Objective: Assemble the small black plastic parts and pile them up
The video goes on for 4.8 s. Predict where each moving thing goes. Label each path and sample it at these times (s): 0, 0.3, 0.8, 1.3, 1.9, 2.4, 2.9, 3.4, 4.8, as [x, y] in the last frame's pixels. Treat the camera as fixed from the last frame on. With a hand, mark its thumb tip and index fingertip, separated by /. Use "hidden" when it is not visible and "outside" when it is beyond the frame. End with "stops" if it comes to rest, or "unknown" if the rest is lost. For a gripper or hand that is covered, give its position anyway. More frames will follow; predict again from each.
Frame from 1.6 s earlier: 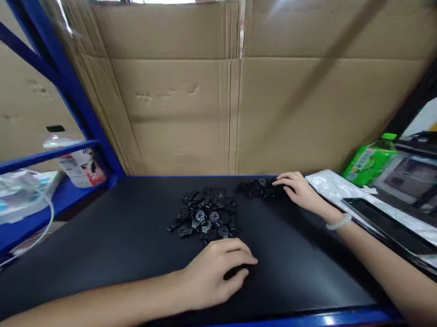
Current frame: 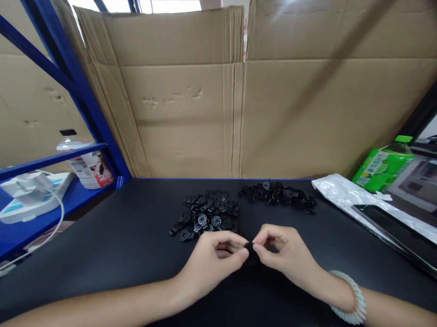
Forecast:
small black plastic part: hidden hidden hidden [298, 193] [267, 217] [250, 248] [250, 250] hidden hidden
left hand: [250, 254]/[252, 253] [218, 206]/[220, 208] [220, 213]/[227, 210] [250, 289]/[267, 279] [252, 262]/[257, 247] [248, 250]/[248, 258] [247, 248]/[250, 260] [213, 200]/[213, 205] [246, 275]/[265, 279]
right hand: [253, 249]/[256, 255] [246, 251]/[233, 230] [272, 208]/[270, 216] [295, 193]/[290, 190] [270, 211]/[270, 213] [253, 245]/[259, 245] [252, 245]/[254, 251] [255, 231]/[246, 228] [311, 190]/[311, 196]

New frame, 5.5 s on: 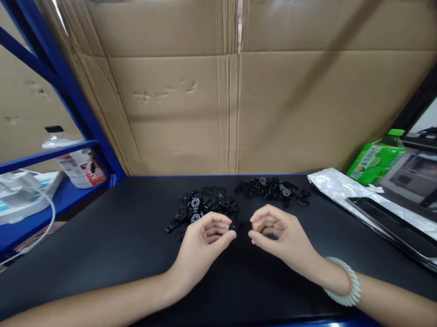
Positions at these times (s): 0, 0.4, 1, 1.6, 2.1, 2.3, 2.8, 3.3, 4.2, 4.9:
small black plastic part: [242, 227] [244, 240] [242, 237] [242, 238] hidden hidden hidden hidden hidden hidden
small black plastic part: hidden hidden hidden hidden hidden hidden hidden hidden [287, 192] [260, 208]
left hand: [237, 233]/[231, 225] [240, 246]/[249, 237] [241, 235]/[246, 232] [239, 231]/[243, 230] [194, 184]/[196, 184] [200, 189]/[204, 189] [244, 263]/[263, 268] [245, 264]/[262, 269] [245, 259]/[261, 267] [261, 218]/[250, 199]
right hand: [248, 234]/[250, 225] [241, 248]/[249, 239] [242, 235]/[245, 239] [244, 234]/[243, 239] [259, 205]/[253, 211] [274, 187]/[269, 195] [314, 187]/[312, 189] unknown

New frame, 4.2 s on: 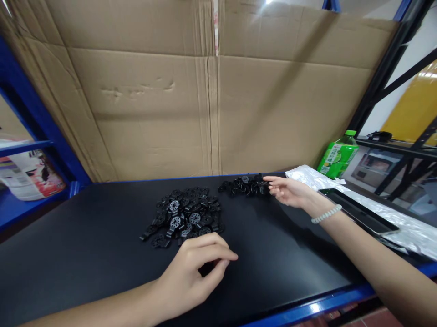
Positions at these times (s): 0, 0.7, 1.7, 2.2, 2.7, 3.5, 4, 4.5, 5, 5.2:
small black plastic part: [267, 188] [241, 204] [237, 221] [230, 239] [228, 237] [226, 239] hidden hidden hidden hidden
left hand: [226, 258]/[242, 263] [242, 214]/[231, 197] [238, 218]/[240, 216] [230, 232]/[233, 243] [227, 234]/[234, 243] [225, 231]/[232, 242] [199, 196]/[199, 199] [186, 190]/[188, 194] [205, 213]/[213, 207] [218, 234]/[228, 228]
right hand: [269, 186]/[265, 178] [247, 207]/[243, 202] [251, 199]/[256, 195] [229, 234]/[231, 229] [227, 233]/[227, 232] [226, 231]/[231, 237] [251, 192]/[244, 191] [257, 205]/[255, 207] [258, 204]/[249, 204] [252, 209]/[248, 206]

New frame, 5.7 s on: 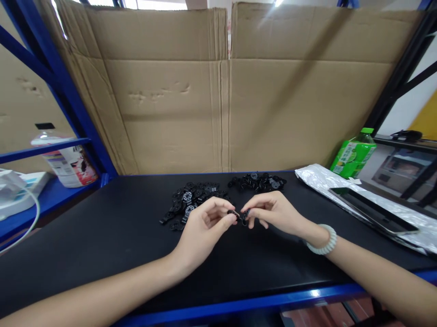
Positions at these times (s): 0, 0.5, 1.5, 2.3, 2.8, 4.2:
left hand: [235, 215]/[234, 212] [237, 219]/[240, 216] [240, 216]/[238, 220] [234, 211]/[233, 216] [201, 183]/[201, 182] [240, 229]/[251, 227]
right hand: [245, 213]/[241, 213] [239, 216]/[230, 211] [241, 212]/[240, 209] [237, 214]/[239, 222] [273, 168]/[268, 177] [258, 183]/[256, 186]

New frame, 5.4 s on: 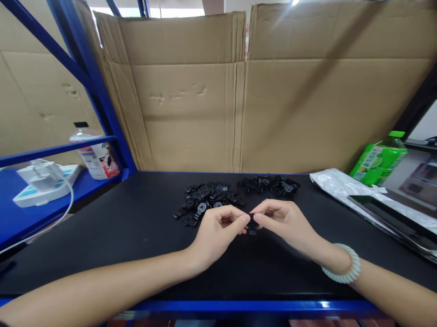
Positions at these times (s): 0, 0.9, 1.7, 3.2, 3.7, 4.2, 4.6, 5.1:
small black plastic part: hidden [268, 200] [256, 204] [249, 221] [250, 219] hidden hidden hidden
left hand: [250, 217]/[250, 226] [219, 181]/[218, 187] [256, 224]/[252, 202] [248, 217]/[248, 218] [248, 215]/[250, 215] [207, 180]/[210, 180] [241, 222]/[255, 220] [237, 227]/[259, 228]
right hand: [253, 217]/[251, 219] [273, 191]/[269, 194] [259, 202]/[259, 199] [249, 216]/[249, 218] [251, 212]/[252, 220] [296, 167]/[291, 173] [309, 185]/[301, 184] [297, 184]/[297, 183]

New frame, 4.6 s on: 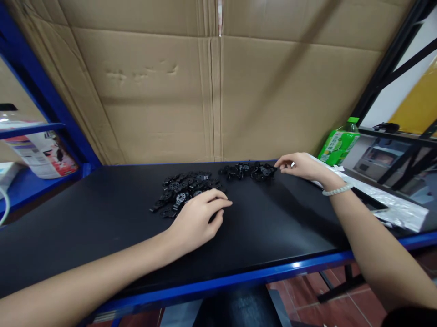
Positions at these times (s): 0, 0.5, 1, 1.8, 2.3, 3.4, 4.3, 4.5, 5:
small black plastic part: hidden [273, 168] [226, 194] [230, 207] [229, 210] hidden hidden hidden hidden
small black plastic part: hidden hidden hidden hidden hidden [269, 175] [228, 203] [230, 206] [230, 208]
left hand: [220, 209]/[233, 206] [216, 214]/[237, 212] [226, 205]/[225, 186] [227, 204]/[228, 201] [226, 205]/[229, 203] [194, 174]/[198, 171] [232, 212]/[228, 198] [228, 205]/[229, 202] [229, 205]/[229, 203]
right hand: [283, 168]/[276, 168] [272, 168]/[272, 168] [231, 194]/[231, 204] [228, 203]/[232, 207] [228, 207]/[236, 210] [267, 178]/[273, 176] [232, 214]/[233, 210] [232, 207]/[232, 200] [231, 210]/[235, 211]

